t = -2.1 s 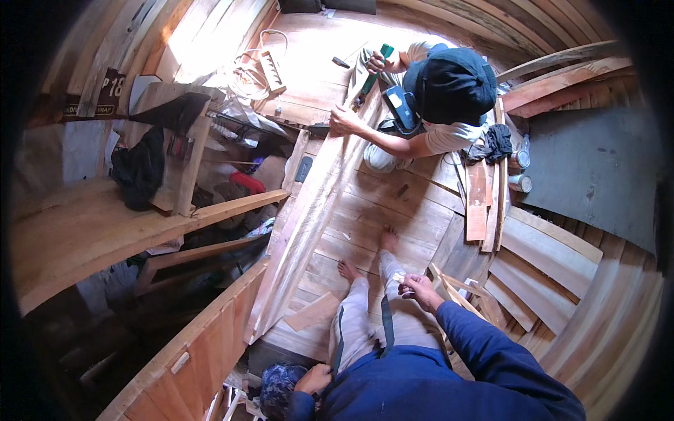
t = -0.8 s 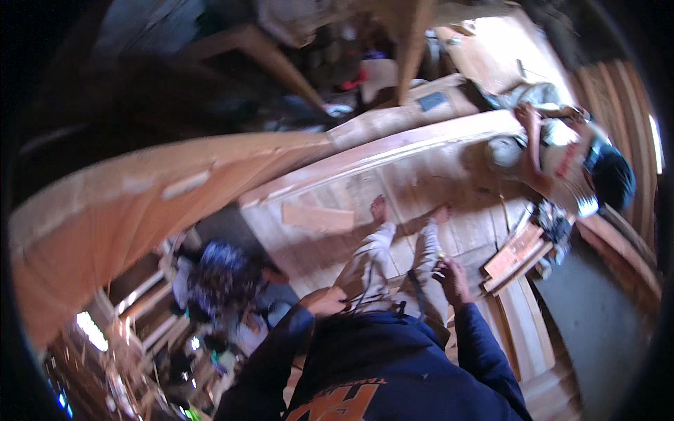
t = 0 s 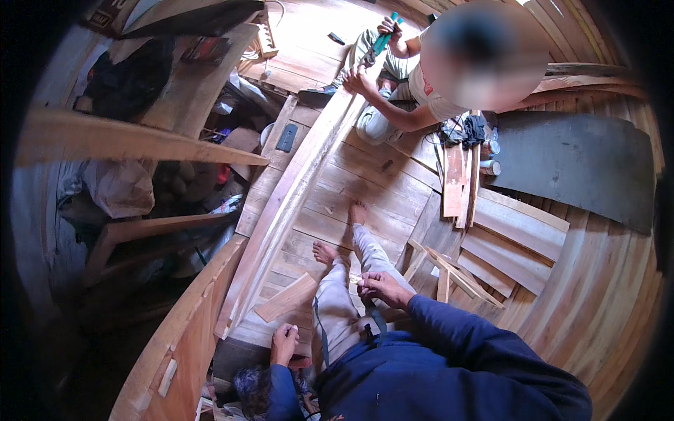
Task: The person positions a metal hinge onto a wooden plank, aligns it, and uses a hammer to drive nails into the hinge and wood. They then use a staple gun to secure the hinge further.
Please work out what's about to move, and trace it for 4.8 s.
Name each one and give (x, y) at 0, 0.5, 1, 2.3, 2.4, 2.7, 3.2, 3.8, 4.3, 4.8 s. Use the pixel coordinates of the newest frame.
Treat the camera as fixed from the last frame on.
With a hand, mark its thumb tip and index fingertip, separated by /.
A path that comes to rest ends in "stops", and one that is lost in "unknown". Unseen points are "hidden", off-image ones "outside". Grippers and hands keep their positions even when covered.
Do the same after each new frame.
piece of yellow fried snack: (356, 279) (371, 234) (397, 176) (406, 140) (407, 141) (411, 144) (420, 160) hidden hidden hidden
long wooden plank panel: (295, 187) (295, 187) (295, 187) (305, 152) (306, 150) (302, 154) (292, 156) (284, 160) (283, 158) (289, 155)
left hand: (297, 327)/(298, 334) (339, 334)/(334, 335) (310, 262)/(303, 257) (279, 186)/(271, 188) (279, 186)/(271, 188) stops
right hand: (360, 281)/(359, 285) (378, 236)/(371, 240) (415, 176)/(382, 179) (430, 133)/(386, 147) (431, 139)/(386, 145) (434, 136)/(393, 151) (442, 163)/(405, 155) (439, 181)/(405, 174) (382, 207)/(377, 206) (396, 274)/(396, 262)

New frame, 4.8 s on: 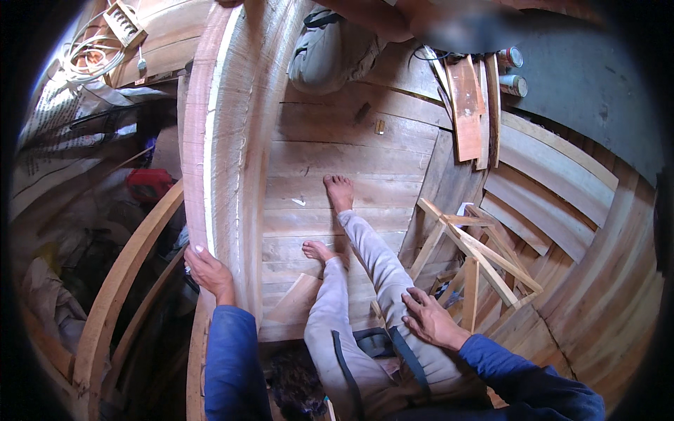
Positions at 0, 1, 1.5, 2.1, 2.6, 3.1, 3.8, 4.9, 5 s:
long wooden plank panel: (229, 137) (164, 194) (183, 216) (263, 135) (244, 129) (140, 173) (182, 326) (238, 323) (239, 325)
dark slotted metal plate: (362, 112) (362, 112) (362, 112) (362, 112) (361, 113) (350, 157) (238, 341) (266, 378) (259, 380)
left hand: (199, 245)/(194, 245) (239, 243)/(231, 248) (241, 244)/(229, 246) (230, 261)/(219, 257) (231, 263)/(225, 261) (242, 251)/(226, 251) (254, 298)/(254, 289) (271, 365)/(269, 363) (262, 368)/(260, 366)
right hand: (408, 320)/(406, 298) (409, 346)/(402, 319) (413, 333)/(399, 319) (377, 125)/(382, 125) (363, 108)/(366, 113) (359, 149)/(361, 149) (268, 307)/(269, 298) (250, 300)/(228, 295) (253, 300)/(227, 298)

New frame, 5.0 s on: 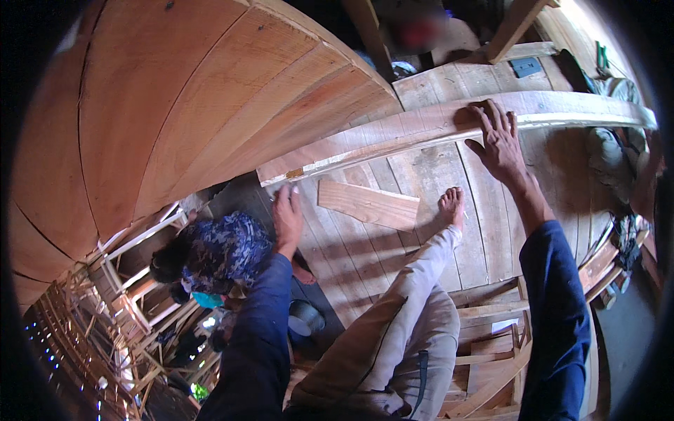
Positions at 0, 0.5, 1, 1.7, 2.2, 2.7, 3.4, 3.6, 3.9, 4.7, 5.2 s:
long wooden plank panel: (442, 124) (439, 127) (444, 124) (468, 107) (496, 100) (474, 100) (444, 115) (453, 114) (460, 101) (443, 106) (431, 114)
dark slotted metal plate: (294, 187) (292, 138) (291, 138) (284, 139) (284, 128) (272, 121) (306, 105) (315, 98) (306, 91) (312, 93) (314, 105)
short flat wooden offcut: (369, 205) (369, 205) (369, 205) (368, 202) (400, 202) (413, 198) (505, 281) (500, 271) (480, 268) (487, 248) (486, 246)
left hand: (295, 190)/(291, 186) (288, 140)/(290, 132) (290, 140)/(292, 133) (285, 140)/(287, 137) (289, 133)/(288, 125) (278, 128)/(276, 118) (300, 124)/(302, 113) (306, 117)/(307, 107) (302, 111)/(303, 102) (308, 113)/(309, 103) (305, 124)/(307, 114)
right hand: (471, 139)/(475, 105) (470, 143)/(475, 98) (423, 195)/(426, 178) (370, 208)/(370, 202) (370, 198)/(368, 188) (420, 208)/(420, 199) (502, 295)/(505, 297) (494, 287)/(496, 289) (475, 273)/(478, 275) (481, 249)/(483, 249) (417, 232)/(435, 227)

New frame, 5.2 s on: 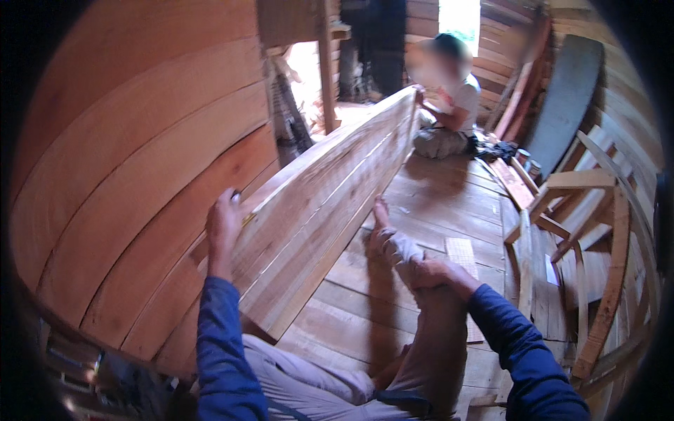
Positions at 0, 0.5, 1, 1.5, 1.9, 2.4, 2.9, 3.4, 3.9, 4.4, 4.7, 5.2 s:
long wooden plank panel: (326, 200) (320, 209) (320, 208) (314, 206) stops
dark slotted metal plate: (236, 195) (234, 191) (226, 188) (222, 184) (238, 221) (246, 229) (238, 232) (282, 282) (275, 272) (279, 252) (283, 245) (292, 216)
left hand: (236, 193)/(234, 192) (235, 193)/(233, 194) (225, 187)/(227, 192) (226, 185)/(224, 187) (244, 225)/(236, 219) (235, 232)/(235, 233) (233, 244)/(234, 220) (286, 287)/(277, 279) (253, 274)/(247, 266) (236, 239)/(233, 228) stops
right hand: (411, 284)/(417, 269) (411, 280)/(415, 264) (421, 280)/(421, 262) (424, 282)/(421, 261) (421, 280)/(418, 257) (425, 282)/(421, 259) (426, 282)/(421, 259) (331, 291)/(324, 276) (288, 259)/(284, 262) (292, 241)/(288, 242) (297, 233)/(293, 235) (306, 206)/(302, 206)

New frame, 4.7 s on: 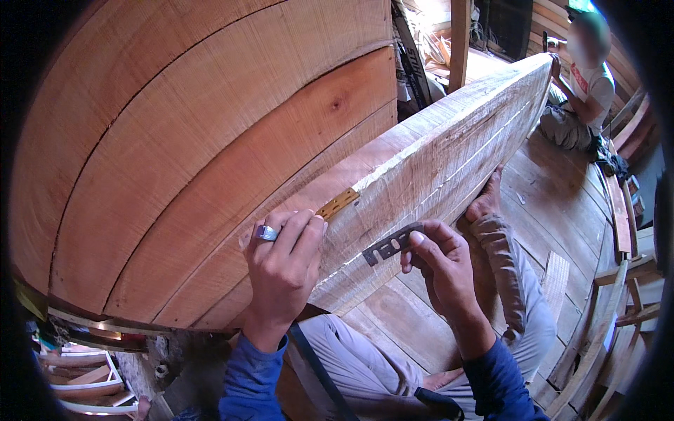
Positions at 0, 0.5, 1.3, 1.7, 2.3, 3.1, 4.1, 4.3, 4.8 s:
dark slotted metal plate: (392, 244) (417, 206) (386, 215) (356, 213) (335, 214) (329, 203) (320, 198) stops
left hand: (317, 229)/(320, 221) (317, 226)/(318, 216) (319, 213)/(319, 196) (334, 233)/(302, 192) (330, 233)/(304, 210) (320, 221)/(301, 208) (307, 219)/(292, 204) stops
right hand: (417, 234)/(410, 232) (443, 199)/(433, 193) (412, 206)/(401, 189) (382, 201)/(380, 188) (359, 198)/(364, 187) (353, 188)/(355, 181) (337, 187)/(342, 176) (342, 185)/(349, 170) (350, 191)/(350, 180)

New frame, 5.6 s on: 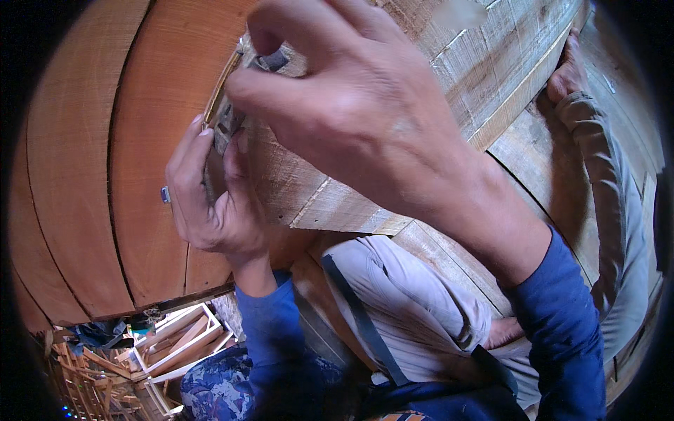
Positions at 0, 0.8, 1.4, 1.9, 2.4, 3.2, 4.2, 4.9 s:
dark slotted metal plate: (234, 105) (255, 99) (253, 95) (259, 95) (257, 100) (273, 80) (266, 95) (267, 91)
left hand: (236, 136)/(206, 128) (220, 150)/(201, 135) (245, 150)/(220, 132) (252, 148)/(234, 138) (238, 155)/(226, 141) (257, 138)/(241, 115) (255, 146)/(240, 123) (253, 139)/(237, 123)
right hand: (271, 98)/(268, 76) (259, 83)/(262, 103) (251, 87)/(258, 108) (254, 88)/(264, 111) (250, 107)/(261, 115) (300, 38)/(304, 64) (282, 44)/(286, 69) (293, 50)/(297, 72)

